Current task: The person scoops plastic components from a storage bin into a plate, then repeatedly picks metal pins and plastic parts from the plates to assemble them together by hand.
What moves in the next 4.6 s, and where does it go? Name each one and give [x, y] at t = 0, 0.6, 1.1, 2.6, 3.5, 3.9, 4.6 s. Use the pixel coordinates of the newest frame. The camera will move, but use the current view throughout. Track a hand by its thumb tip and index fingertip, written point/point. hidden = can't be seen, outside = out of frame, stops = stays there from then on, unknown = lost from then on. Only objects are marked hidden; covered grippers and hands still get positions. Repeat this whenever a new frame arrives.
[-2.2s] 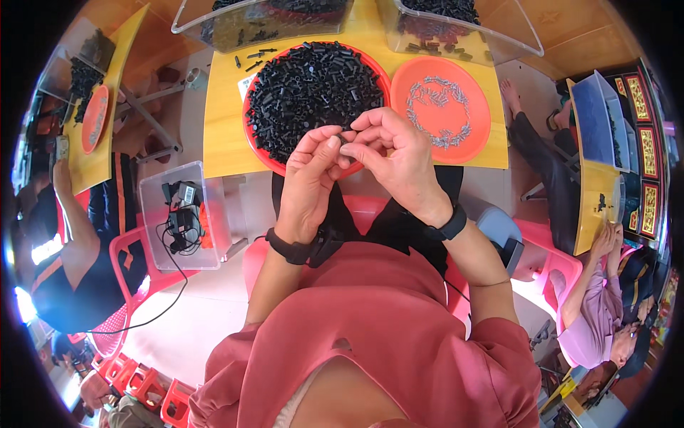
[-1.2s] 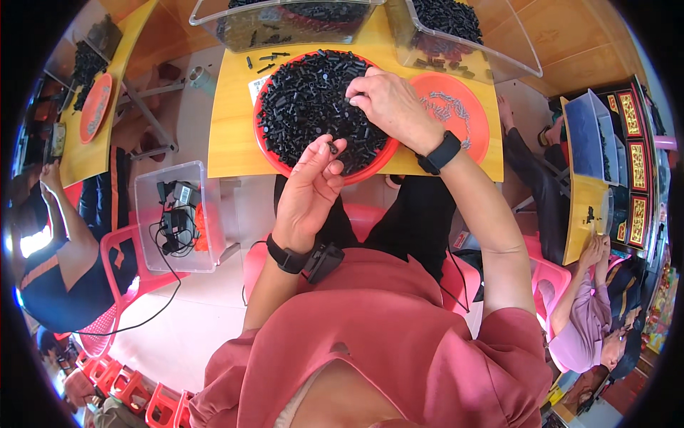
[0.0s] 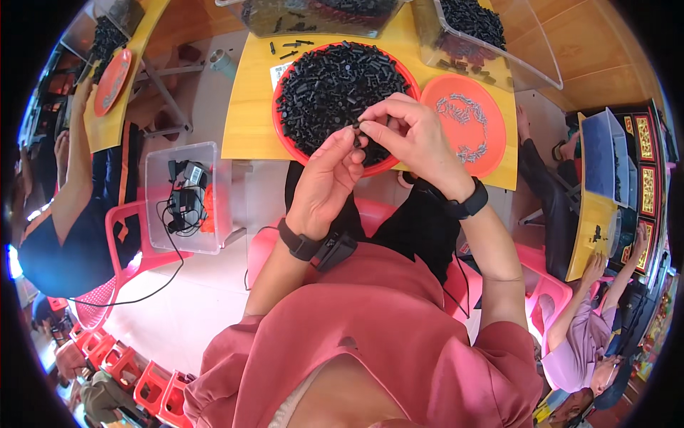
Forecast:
black plastic sleeve: [357, 139] [348, 138] [354, 140] [391, 166] [408, 188] [411, 189] hidden
black plastic insert: [358, 125] [359, 141] [362, 144] hidden hidden hidden hidden
left hand: [344, 133]/[354, 129] [334, 131]/[340, 125] [340, 135]/[347, 125] [385, 160]/[401, 172] [402, 177]/[414, 194] [403, 177]/[413, 196] [389, 159]/[400, 171]
right hand: [368, 128]/[368, 122] [366, 149]/[372, 141] [366, 153]/[370, 147] [394, 185]/[401, 156] [407, 194]/[431, 184] [411, 192]/[433, 186] [409, 107]/[413, 101]

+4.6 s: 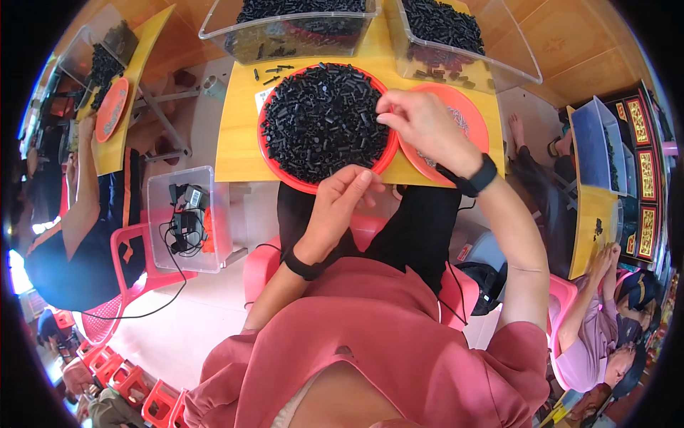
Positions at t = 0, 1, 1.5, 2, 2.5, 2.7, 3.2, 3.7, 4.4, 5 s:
black plastic sleeve: hidden [355, 146] [347, 162] [345, 161] [343, 161] [347, 160] [346, 159] [347, 160] [342, 157] [338, 155]
left hand: [367, 173]/[380, 183] [338, 159]/[350, 151] [337, 158]/[349, 156] [335, 160]/[349, 154] [334, 161]/[347, 152] [338, 159]/[352, 152] [335, 158]/[350, 150] [337, 158]/[352, 153] [333, 157]/[350, 154] [327, 154]/[343, 148]
right hand: [385, 121]/[389, 115] [361, 138]/[370, 135] [387, 160]/[388, 155] [451, 134]/[451, 131] [455, 137]/[455, 133] [458, 136]/[459, 134] [363, 167]/[369, 160] [357, 164]/[363, 154] [352, 162]/[362, 156] [365, 125]/[364, 117]

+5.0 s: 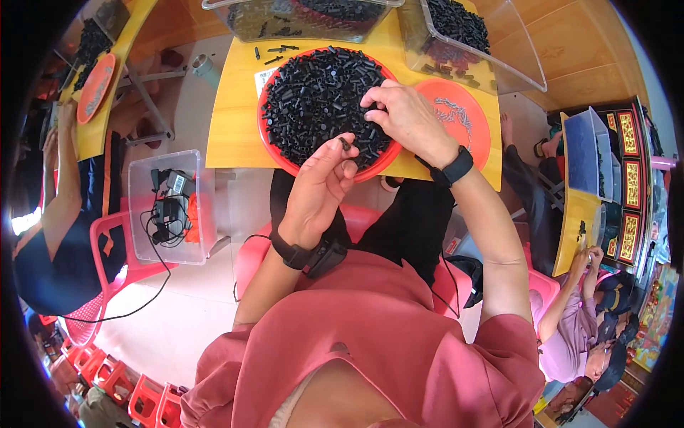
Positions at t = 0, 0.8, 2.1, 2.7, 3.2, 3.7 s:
black plastic sleeve: [345, 143] [346, 144] [356, 153] [380, 172] [397, 193] [398, 202]
black plastic insert: [367, 109] [365, 131] [363, 159] hidden hidden hidden
left hand: [334, 143]/[350, 137] [334, 142]/[350, 136] [348, 150]/[364, 151] [375, 169]/[388, 178] [390, 188]/[396, 200] [391, 187]/[399, 206]
right hand: [372, 114]/[371, 106] [373, 129]/[367, 128] [368, 167]/[369, 137] [383, 193]/[389, 164] [395, 202]/[411, 182] [394, 207]/[417, 197]

